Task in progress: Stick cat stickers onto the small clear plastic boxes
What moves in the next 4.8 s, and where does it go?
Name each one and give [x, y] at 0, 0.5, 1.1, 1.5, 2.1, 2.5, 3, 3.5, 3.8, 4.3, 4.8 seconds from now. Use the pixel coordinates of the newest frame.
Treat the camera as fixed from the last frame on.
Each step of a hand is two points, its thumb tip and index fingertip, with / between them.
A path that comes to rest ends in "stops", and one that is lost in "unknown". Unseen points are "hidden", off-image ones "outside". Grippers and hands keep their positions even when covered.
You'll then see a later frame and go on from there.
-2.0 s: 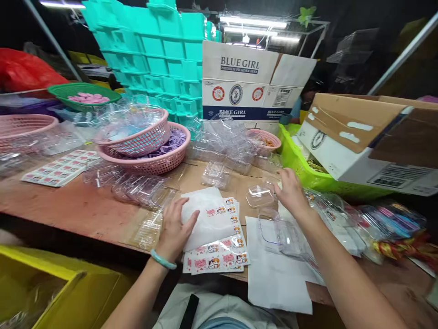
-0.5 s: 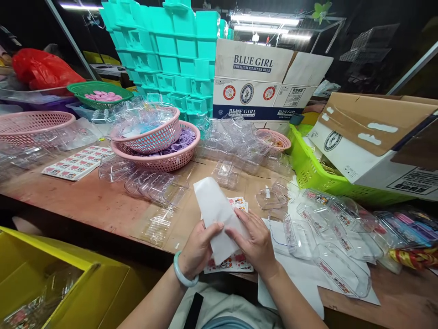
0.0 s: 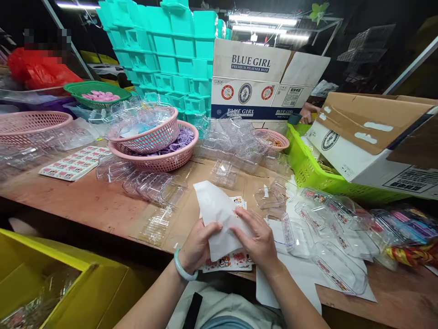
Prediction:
white sticker backing sheet, nearly used up: [219, 218] [219, 222] [220, 221] [195, 195] stops
cat sticker: hidden [236, 211] [242, 212] [243, 220] [246, 236] [245, 226] [332, 217] [283, 207] [235, 218] [231, 222] [230, 223]
small clear plastic box: [270, 196] [270, 196] [270, 196] [270, 196] [270, 196] [270, 196] [271, 194] [246, 204] [222, 222] stops
left hand: [226, 223]/[229, 214] [222, 226]/[225, 217] [217, 230]/[222, 220] [206, 229]/[197, 214] [237, 217]/[236, 210] [245, 229]/[246, 227] [271, 206]/[270, 187] [241, 196]/[240, 193] [215, 221]/[217, 214] [211, 225]/[216, 214] [211, 224]/[217, 214]
right hand: [236, 223]/[235, 211] [249, 211]/[244, 209] [246, 207]/[244, 207] [243, 233]/[239, 222] [266, 237]/[284, 223] [240, 256]/[265, 224] [334, 223]/[330, 222] [282, 211]/[279, 213] [232, 224]/[232, 228] [229, 227]/[230, 235] [228, 227]/[229, 237]

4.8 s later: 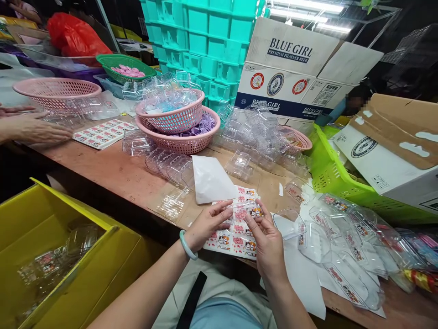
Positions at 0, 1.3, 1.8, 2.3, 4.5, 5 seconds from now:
cat sticker: [248, 213] [245, 205] [258, 230] [310, 285] hidden hidden
small clear plastic box: [240, 211] [240, 207] [255, 223] [300, 266] hidden hidden
bunch of stickered clear plastic boxes: [332, 260] [332, 260] [332, 260] [346, 266] [26, 288] hidden
left hand: [232, 210]/[235, 202] [241, 217]/[235, 202] [254, 234]/[251, 211] [300, 286]/[303, 255] outside/[3, 291] unknown
right hand: [248, 216]/[247, 225] [256, 216]/[268, 215] [261, 234]/[269, 205] [359, 281]/[393, 266] outside/[7, 259] unknown

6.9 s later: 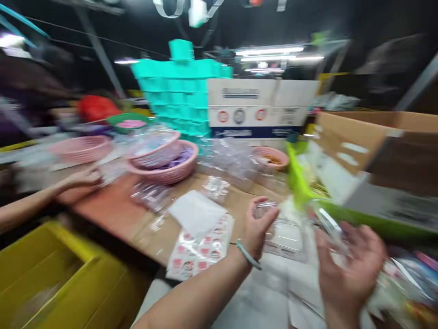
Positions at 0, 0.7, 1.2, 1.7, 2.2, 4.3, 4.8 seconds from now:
bunch of stickered clear plastic boxes: [311, 230] outside hidden hidden hidden hidden hidden
stack of clear plastic boxes: [152, 196] [152, 196] [152, 196] [152, 196] [152, 196] [152, 196] [143, 198]
left hand: [259, 208]/[248, 197] outside unknown
right hand: [311, 228]/[357, 220] outside/[13, 279] outside [282, 228]/[274, 214] [360, 255]/[348, 248] outside/[20, 328] [147, 216]/[158, 187]

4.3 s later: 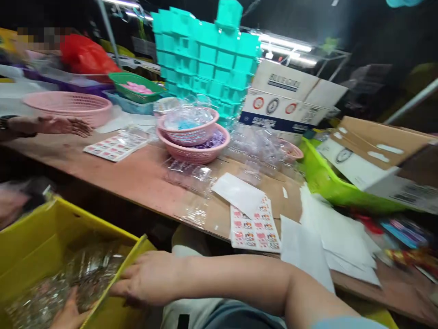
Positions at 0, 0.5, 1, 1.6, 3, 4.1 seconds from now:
white sticker backing sheet, nearly used up: [238, 194] [238, 194] [238, 194] [238, 194] [345, 246] hidden
stack of clear plastic boxes: [189, 176] [192, 176] [179, 171] [164, 165] stops
blank white backing sheet: [305, 251] [305, 251] [305, 251] [321, 255] hidden hidden
left hand: [105, 289]/[101, 262] [201, 191]/[180, 176] unknown
right hand: [128, 299]/[118, 292] [207, 192]/[212, 166] [187, 202]/[187, 179] [382, 293]/[380, 266] [359, 213]/[358, 213] [259, 200]/[256, 192]

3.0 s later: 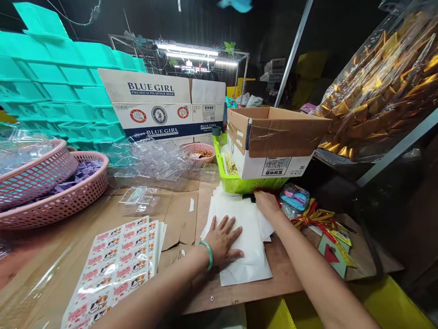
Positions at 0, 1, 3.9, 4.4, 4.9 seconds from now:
full sheet of cat stickers: [113, 272] [120, 283] hidden hidden [157, 260]
left hand: [244, 254]/[241, 227] outside/[113, 269] unknown
right hand: [255, 197]/[257, 196] [131, 239]/[134, 227] [207, 124]/[212, 123] [212, 128]/[216, 127] [156, 133]/[160, 126]

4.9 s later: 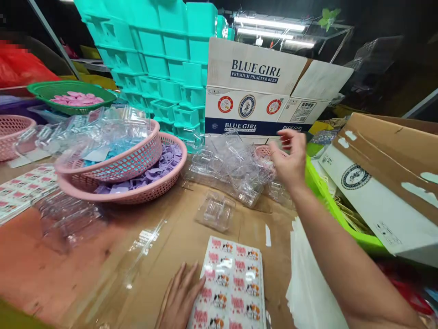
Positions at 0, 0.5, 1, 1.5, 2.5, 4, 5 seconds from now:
full sheet of cat stickers: [229, 288] [229, 288] [229, 288] [229, 288] [245, 271] [244, 276] [247, 284]
left hand: [206, 322]/[205, 281] [198, 292]/[200, 264] outside/[177, 328] outside outside outside outside
right hand: [272, 139]/[278, 129] outside/[228, 274] outside outside outside outside outside

